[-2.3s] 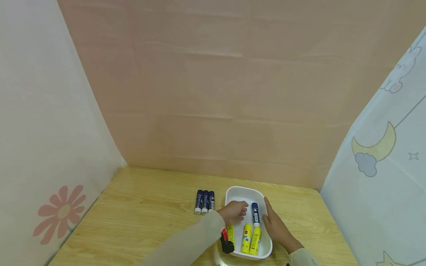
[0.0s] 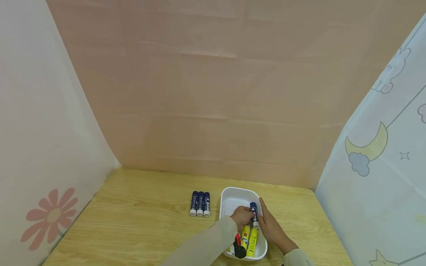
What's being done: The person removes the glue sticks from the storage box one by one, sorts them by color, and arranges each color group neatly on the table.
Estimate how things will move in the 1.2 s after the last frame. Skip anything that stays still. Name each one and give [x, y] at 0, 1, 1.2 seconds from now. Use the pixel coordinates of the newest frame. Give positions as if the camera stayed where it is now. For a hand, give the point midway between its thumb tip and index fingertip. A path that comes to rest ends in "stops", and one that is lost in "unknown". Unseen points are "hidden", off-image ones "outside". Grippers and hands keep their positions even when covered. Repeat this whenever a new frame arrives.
dark blue glue stick: [254, 214] [250, 205] hidden
left hand: [259, 217] [254, 207] unknown

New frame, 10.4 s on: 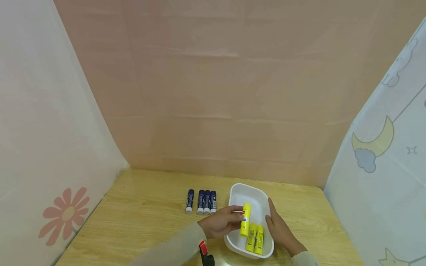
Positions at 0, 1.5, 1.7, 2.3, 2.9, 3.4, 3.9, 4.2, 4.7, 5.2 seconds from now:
yellow glue stick: [246, 220] [213, 231] [215, 233] [216, 236] [219, 238] [228, 230] stops
left hand: [248, 215] [214, 227] [215, 228] [215, 230] [214, 229] [216, 214] [239, 212] [255, 215] [252, 221] [254, 227]

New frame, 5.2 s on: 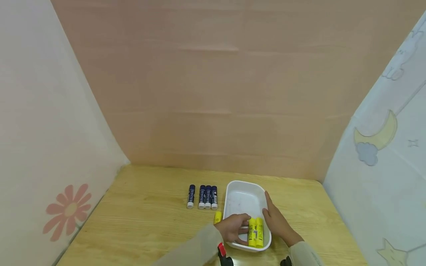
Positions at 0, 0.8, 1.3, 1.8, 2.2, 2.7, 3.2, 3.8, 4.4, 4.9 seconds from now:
yellow glue stick: [252, 232] [255, 233] [255, 231] [255, 228] [251, 219] [233, 208] [213, 210] [211, 222] stops
left hand: [255, 222] [259, 230] [259, 226] [259, 222] [254, 215] [236, 202] [216, 204] [212, 215] [213, 218] [213, 218]

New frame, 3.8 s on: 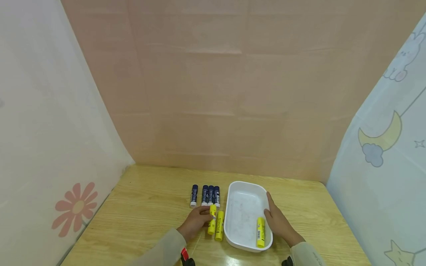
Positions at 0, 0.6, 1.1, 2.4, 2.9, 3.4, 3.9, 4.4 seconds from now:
left hand: [215, 214] [215, 218] [216, 218] [213, 211] [227, 202] [249, 210] [254, 218] [252, 220]

